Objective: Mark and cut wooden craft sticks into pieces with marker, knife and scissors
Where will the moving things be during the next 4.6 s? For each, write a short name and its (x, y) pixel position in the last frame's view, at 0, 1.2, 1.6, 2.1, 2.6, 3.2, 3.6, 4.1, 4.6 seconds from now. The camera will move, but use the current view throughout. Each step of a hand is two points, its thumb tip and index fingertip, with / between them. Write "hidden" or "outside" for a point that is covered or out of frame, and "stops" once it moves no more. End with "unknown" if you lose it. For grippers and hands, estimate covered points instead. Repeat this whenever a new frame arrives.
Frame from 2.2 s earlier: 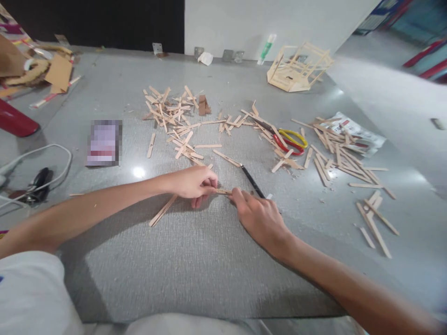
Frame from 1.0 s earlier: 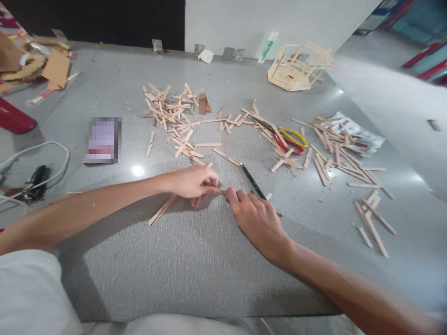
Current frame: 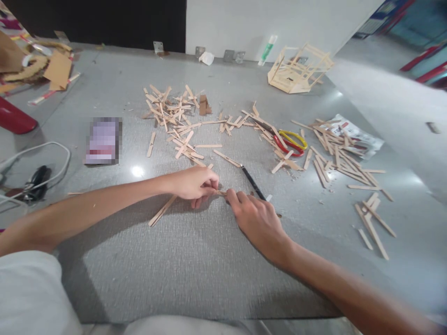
wooden craft stick with marked slot: (220, 192) (221, 193) (220, 193) (222, 193) (223, 193) (222, 193) (222, 197) (227, 197) (219, 163)
slim yellow utility knife: (251, 204) (255, 206) (253, 206) (253, 204) (253, 202) (256, 208) (257, 210) (259, 221) (239, 194)
left hand: (217, 193)/(210, 197) (218, 195)/(210, 198) (216, 195)/(210, 198) (217, 194)/(209, 198) (216, 193)/(210, 201) (218, 197)/(207, 203) (220, 202)/(204, 206) (220, 201)/(209, 213) (210, 173)/(203, 180)
right hand: (242, 201)/(232, 204) (246, 198)/(238, 206) (246, 198)/(238, 205) (245, 200)/(236, 200) (240, 199)/(235, 201) (237, 196)/(239, 203) (248, 203)/(241, 208) (249, 211)/(240, 207) (231, 198)/(232, 207)

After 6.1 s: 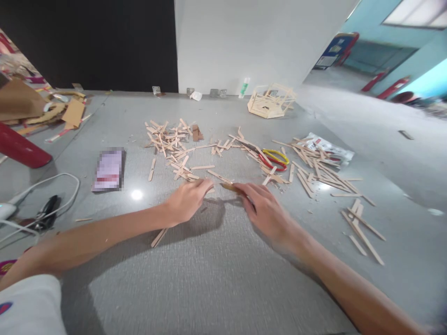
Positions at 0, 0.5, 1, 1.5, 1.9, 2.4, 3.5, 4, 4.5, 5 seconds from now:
wooden craft stick with marked slot: (211, 190) (218, 185) (219, 195) (217, 195) (218, 195) (218, 196) (220, 200) (215, 205) stops
slim yellow utility knife: (239, 190) (241, 197) (244, 208) (239, 209) (238, 209) (239, 211) (242, 215) (239, 219) stops
left hand: (205, 189)/(213, 190) (206, 185)/(199, 198) (213, 198)/(207, 210) (213, 199)/(202, 209) (214, 200)/(202, 209) (214, 200)/(202, 207) (214, 202)/(202, 211) (207, 205)/(202, 215) stops
right hand: (245, 193)/(231, 186) (241, 200)/(230, 191) (233, 204)/(230, 207) (235, 208)/(224, 196) (238, 209)/(223, 196) (240, 213)/(224, 197) (237, 208)/(227, 203) (232, 212)/(223, 209) stops

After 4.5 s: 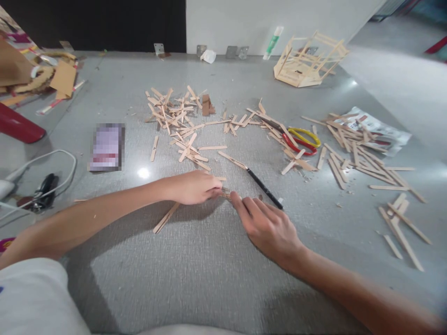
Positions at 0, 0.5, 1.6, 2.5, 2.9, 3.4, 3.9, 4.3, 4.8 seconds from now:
wooden craft stick with marked slot: (226, 194) (226, 193) (225, 196) (255, 185) (255, 199) (253, 207) (234, 188) stops
slim yellow utility knife: (251, 210) (254, 214) (260, 219) (299, 203) (316, 219) (315, 232) (278, 209) (269, 213) (265, 213)
left hand: (219, 192)/(208, 201) (217, 193)/(207, 200) (217, 193)/(207, 201) (231, 187)/(232, 185) (235, 199)/(239, 195) (229, 213)/(242, 214) (221, 191)/(214, 203) stops
right hand: (246, 201)/(233, 195) (245, 204)/(234, 194) (243, 204)/(239, 196) (261, 196)/(268, 171) (263, 205)/(260, 185) (265, 212)/(281, 196) (250, 195)/(249, 198) (251, 197)/(249, 203) (250, 196)/(246, 201)

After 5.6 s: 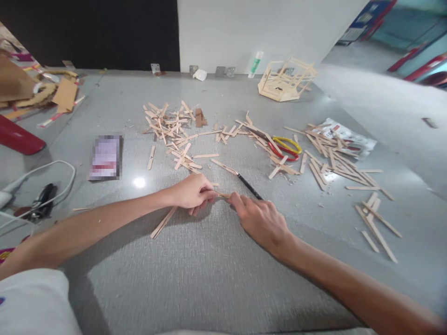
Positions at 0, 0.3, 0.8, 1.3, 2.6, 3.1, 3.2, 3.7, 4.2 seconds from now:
wooden craft stick with marked slot: (221, 195) (223, 194) (259, 163) (274, 182) (265, 175) (264, 169) (261, 168) (257, 145) (270, 216)
slim yellow utility knife: (249, 207) (252, 212) hidden hidden (232, 233) (232, 233) (232, 233) (232, 233) hidden
scissors with red and yellow handles: (276, 144) (276, 144) (276, 144) (276, 144) (271, 145) (275, 137) (290, 117) (292, 220) (263, 253)
plain wooden craft stick: hidden hidden hidden hidden hidden (236, 285) (228, 297) stops
left hand: (216, 196)/(208, 207) (216, 195)/(208, 204) (233, 177)/(233, 202) (240, 196)/(216, 235) (233, 185)/(214, 218) (229, 181)/(210, 218) (229, 181)/(208, 218) (227, 159)/(222, 193) (246, 220)/(240, 254)
right hand: (233, 202)/(234, 205) (240, 205)/(234, 206) (230, 203)/(232, 207) (232, 202)/(231, 205) (268, 148)/(274, 145) (273, 145)/(280, 145) (280, 132)/(287, 134) (305, 202)/(236, 208) (255, 278)/(229, 231)

